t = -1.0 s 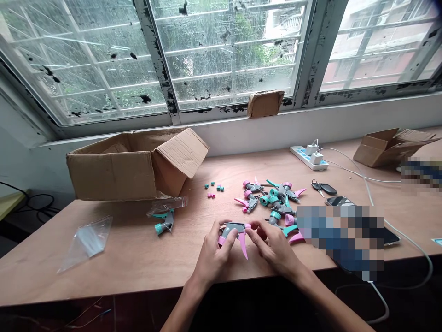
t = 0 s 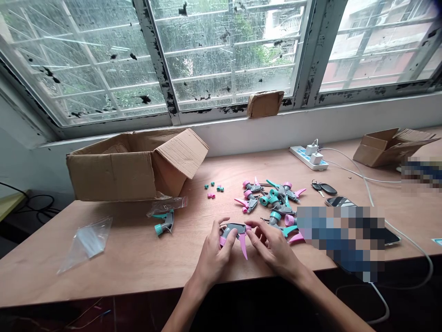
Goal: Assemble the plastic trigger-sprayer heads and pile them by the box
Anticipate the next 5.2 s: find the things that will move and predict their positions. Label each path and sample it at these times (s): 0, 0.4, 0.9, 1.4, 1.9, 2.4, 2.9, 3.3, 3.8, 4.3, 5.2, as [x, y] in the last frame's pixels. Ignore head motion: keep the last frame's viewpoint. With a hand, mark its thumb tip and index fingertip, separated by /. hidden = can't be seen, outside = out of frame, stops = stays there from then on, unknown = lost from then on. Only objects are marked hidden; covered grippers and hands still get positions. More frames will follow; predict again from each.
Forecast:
grey sprayer head with pink trigger: [236, 231] [237, 230] [245, 243] [235, 231] [236, 232] [237, 232] [237, 235] [236, 233] [239, 235] stops
small pink nozzle cap: [248, 228] [249, 227] [259, 243] [247, 230] [248, 230] [248, 231] [248, 232] [248, 232] hidden hidden hidden
left hand: [235, 230]/[232, 220] [235, 232]/[234, 222] [242, 242]/[244, 228] [231, 227]/[229, 219] [233, 229]/[232, 221] [233, 230]/[233, 220] [235, 231]/[233, 220] [233, 229]/[230, 217] [238, 238]/[231, 217] [236, 234]/[233, 219] [237, 236]/[237, 227]
right hand: [248, 232]/[244, 227] [251, 228]/[247, 226] [253, 226]/[255, 240] [247, 235]/[242, 230] [248, 231]/[247, 234] [249, 229]/[247, 236] [245, 231]/[248, 239] [246, 232]/[247, 238] [251, 229]/[258, 248] [249, 226]/[254, 244] [250, 230]/[260, 248]

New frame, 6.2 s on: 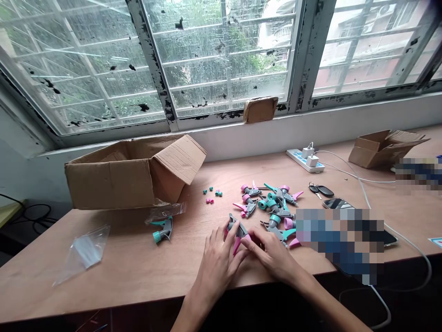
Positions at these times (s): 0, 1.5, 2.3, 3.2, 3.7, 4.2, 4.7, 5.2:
grey sprayer head with pink trigger: [239, 232] [178, 229] stops
grey sprayer head with teal trigger: [267, 203] [267, 203] [267, 203] [267, 203] [254, 204] [252, 241] [247, 253] [227, 243]
small teal nozzle cap: [217, 194] hidden hidden hidden [243, 199] [238, 235] [236, 238] [239, 234]
left hand: [242, 246]/[240, 222] [223, 199]/[225, 195] [237, 193]/[236, 193] [266, 206]/[269, 207] [243, 206]/[244, 204] [242, 240]/[240, 240] [238, 242]/[237, 242] [221, 243]/[214, 230]
right hand: [242, 238]/[246, 248] [244, 263]/[247, 274] [245, 262]/[248, 273] [246, 263]/[249, 274] [249, 257]/[242, 257] [261, 230]/[255, 229] [239, 240]/[229, 237] [251, 235]/[260, 254]

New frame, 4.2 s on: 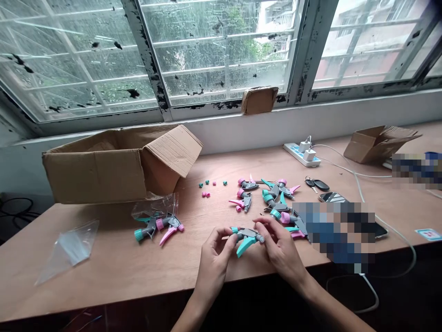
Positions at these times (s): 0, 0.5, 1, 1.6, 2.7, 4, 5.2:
grey sprayer head with teal trigger: [249, 235] [244, 248] [224, 237] [226, 240] [217, 237] [223, 240] [224, 232]
left hand: [239, 235]/[236, 234] [235, 236]/[234, 236] [217, 237]/[209, 224] [221, 247]/[226, 234] [217, 242]/[217, 231] [223, 250]/[223, 231] [217, 243]/[208, 217]
right hand: [258, 224]/[252, 223] [236, 234]/[226, 231] [249, 229]/[257, 248] [238, 230]/[231, 222] [229, 239]/[225, 231] [233, 240]/[226, 230] [234, 232]/[233, 229]

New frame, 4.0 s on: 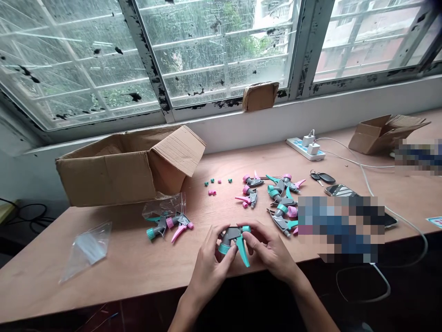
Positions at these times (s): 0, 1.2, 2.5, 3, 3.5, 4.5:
grey sprayer head with teal trigger: [233, 235] [234, 227] [227, 228] stops
left hand: [233, 245]/[232, 227] [227, 237]/[217, 214] [225, 232]/[227, 226] stops
right hand: [243, 234]/[235, 225] [243, 227]/[242, 224] [246, 227]/[241, 222] [241, 232]/[239, 237] [241, 231]/[239, 226] [241, 231]/[240, 230]

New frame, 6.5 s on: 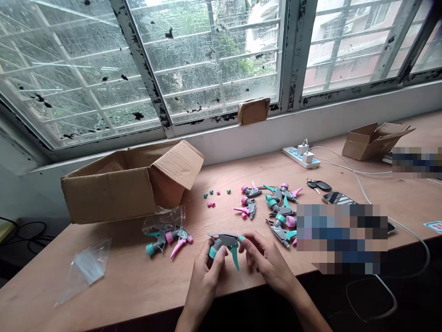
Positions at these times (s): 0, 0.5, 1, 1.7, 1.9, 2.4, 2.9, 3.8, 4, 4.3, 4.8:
left hand: [227, 247]/[228, 246] [228, 247]/[228, 255] [228, 247]/[228, 249] [230, 251]/[232, 260] [228, 248]/[229, 254] [228, 247]/[229, 257] [232, 251]/[233, 265] [230, 250]/[232, 265] [232, 252]/[234, 264] [229, 249]/[232, 261] [227, 247]/[230, 259]
right hand: [242, 241]/[239, 246] [243, 239]/[243, 255] [239, 246]/[240, 241] [244, 237]/[248, 256] [243, 240]/[240, 240] [242, 242]/[241, 239] [245, 238]/[247, 256] [244, 240]/[246, 252] [247, 237]/[251, 257] [245, 238]/[249, 257] [241, 243]/[241, 247]

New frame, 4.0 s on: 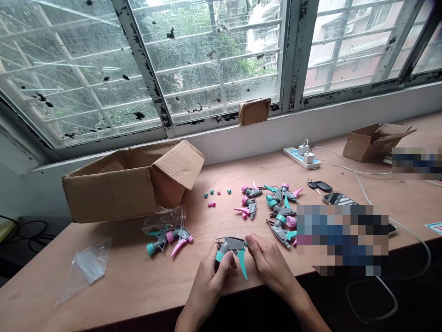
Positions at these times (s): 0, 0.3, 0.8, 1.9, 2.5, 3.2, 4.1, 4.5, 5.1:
right hand: [247, 237]/[251, 257] [245, 238]/[249, 257] [241, 243]/[242, 247] [242, 242]/[246, 259] [245, 241]/[252, 266] [241, 244]/[244, 245] [243, 241]/[244, 245] [242, 241]/[242, 243] [244, 243]/[242, 252]

